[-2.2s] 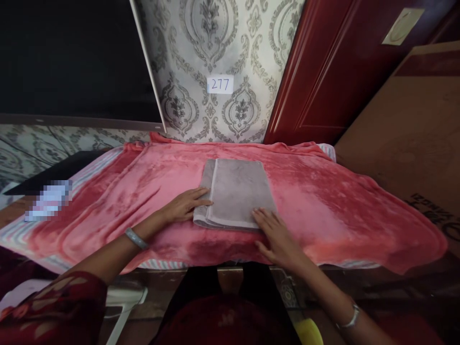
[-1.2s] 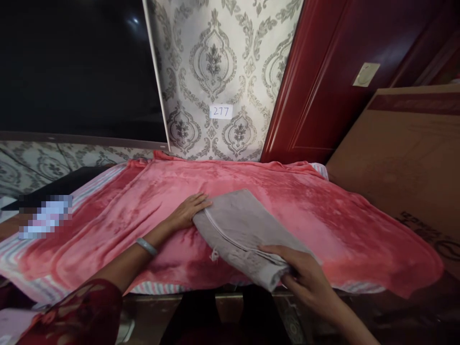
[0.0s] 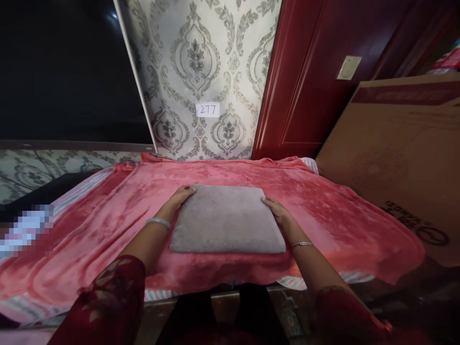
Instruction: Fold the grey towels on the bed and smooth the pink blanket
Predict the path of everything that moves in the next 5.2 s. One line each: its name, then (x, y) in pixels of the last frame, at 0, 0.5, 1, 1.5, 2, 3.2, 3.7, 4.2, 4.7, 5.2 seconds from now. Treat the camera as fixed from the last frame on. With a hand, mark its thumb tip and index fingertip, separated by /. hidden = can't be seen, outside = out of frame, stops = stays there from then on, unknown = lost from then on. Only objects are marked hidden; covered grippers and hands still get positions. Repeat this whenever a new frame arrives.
left hand: (200, 190)/(195, 190) (196, 192)/(192, 185) (211, 197)/(207, 187) (213, 202)/(209, 192) (213, 200)/(208, 190) (193, 210)/(192, 197) (190, 217)/(193, 204) (190, 216)/(192, 203) (191, 216)/(193, 203) (189, 225)/(192, 208)
right hand: (258, 199)/(256, 199) (258, 198)/(257, 192) (225, 194)/(224, 184) (241, 196)/(244, 189) (229, 205)/(233, 194) (206, 203)/(205, 191) (214, 205)/(216, 194) (192, 201)/(194, 191) (246, 196)/(249, 189) (194, 228)/(194, 212)

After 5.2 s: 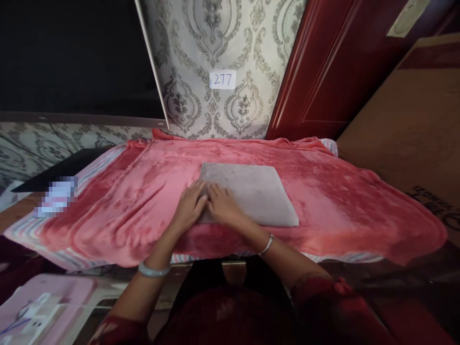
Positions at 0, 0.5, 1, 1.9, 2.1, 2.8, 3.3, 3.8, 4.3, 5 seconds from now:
left hand: (204, 199)/(206, 184) (213, 213)/(211, 198) (210, 198)/(212, 188) (218, 177)/(214, 169) (218, 178)/(215, 169) (220, 186)/(215, 174) (218, 206)/(213, 190) (218, 207)/(214, 194) (209, 218)/(208, 201) (208, 217)/(207, 200)
right hand: (208, 202)/(208, 188) (259, 211)/(261, 197) (275, 197)/(273, 185) (260, 173)/(266, 168) (254, 174)/(259, 166) (233, 181)/(233, 171) (205, 186)/(198, 178) (205, 180)/(204, 170) (240, 181)/(240, 172) (266, 214)/(267, 200)

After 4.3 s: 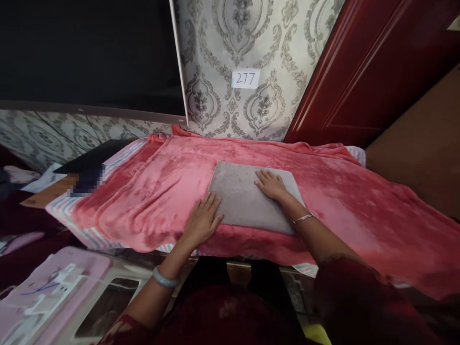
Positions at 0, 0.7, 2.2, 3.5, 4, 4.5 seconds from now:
folded grey towel: (255, 196) (255, 196) (253, 192) (246, 200) stops
left hand: (220, 215)/(220, 198) (220, 214)/(220, 197) (215, 184)/(208, 172) (215, 222)/(214, 214) (218, 221)/(216, 215) (217, 220)/(217, 213)
right hand: (254, 181)/(255, 172) (279, 218)/(281, 204) (302, 207)/(303, 194) (249, 173)/(249, 168) (246, 175)/(248, 174) (249, 173)/(246, 176)

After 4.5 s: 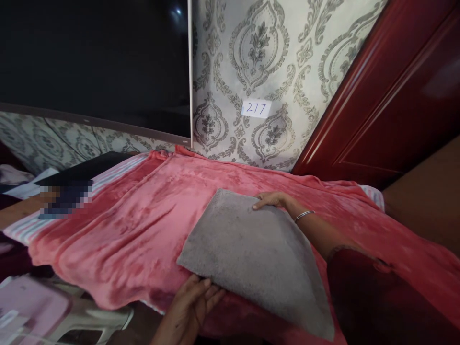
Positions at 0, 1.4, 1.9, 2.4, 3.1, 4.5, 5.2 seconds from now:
folded grey towel: (252, 251) (251, 228) (250, 232) (250, 230) (249, 230) (255, 232) (255, 232)
left hand: (211, 279)/(213, 263) (221, 207)/(220, 198) (220, 212)/(216, 196) (216, 204)/(212, 196) (224, 183)/(215, 177) (261, 203)/(263, 193) (277, 208)/(281, 199)
right hand: (255, 211)/(251, 211) (275, 219)/(272, 217) (278, 227)/(277, 219) (277, 218)/(273, 214) (277, 202)/(277, 199) (268, 203)/(263, 193) (292, 191)/(279, 182)

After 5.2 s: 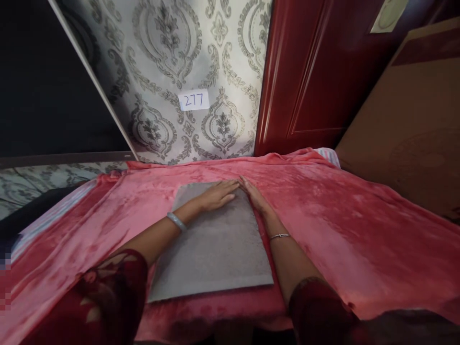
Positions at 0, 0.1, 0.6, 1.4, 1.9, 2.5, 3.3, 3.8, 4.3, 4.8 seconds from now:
left hand: (236, 201)/(241, 190) (239, 201)/(243, 189) (248, 265)/(263, 245) (202, 201)/(202, 190) (207, 275)/(218, 242) (154, 246)/(159, 233) (168, 261)/(171, 256) (163, 272)/(168, 258) unknown
right hand: (247, 179)/(238, 173) (252, 177)/(240, 173) (254, 176)/(236, 177) (219, 208)/(217, 195) (220, 207)/(218, 194) (229, 202)/(231, 189) (260, 250)/(258, 245) (261, 254)/(259, 247) (253, 270)/(254, 252) (253, 269)/(254, 251)

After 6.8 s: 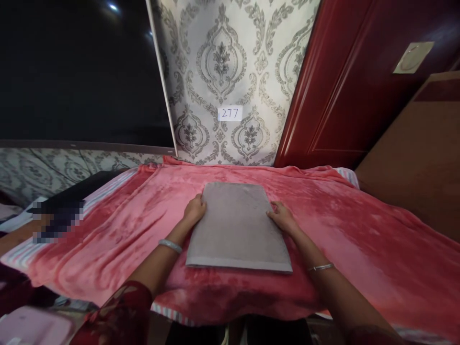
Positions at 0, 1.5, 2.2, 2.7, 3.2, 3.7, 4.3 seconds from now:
left hand: (205, 203)/(203, 195) (249, 196)/(253, 189) (256, 197)/(259, 191) (216, 190)/(220, 185) (215, 194)/(220, 189) (229, 200)/(233, 192) (224, 210)/(226, 200)
right hand: (266, 212)/(265, 199) (245, 230)/(240, 215) (250, 297)/(237, 256) (210, 234)/(205, 217) (197, 275)/(185, 251) (225, 264)/(217, 240) (243, 282)/(235, 257)

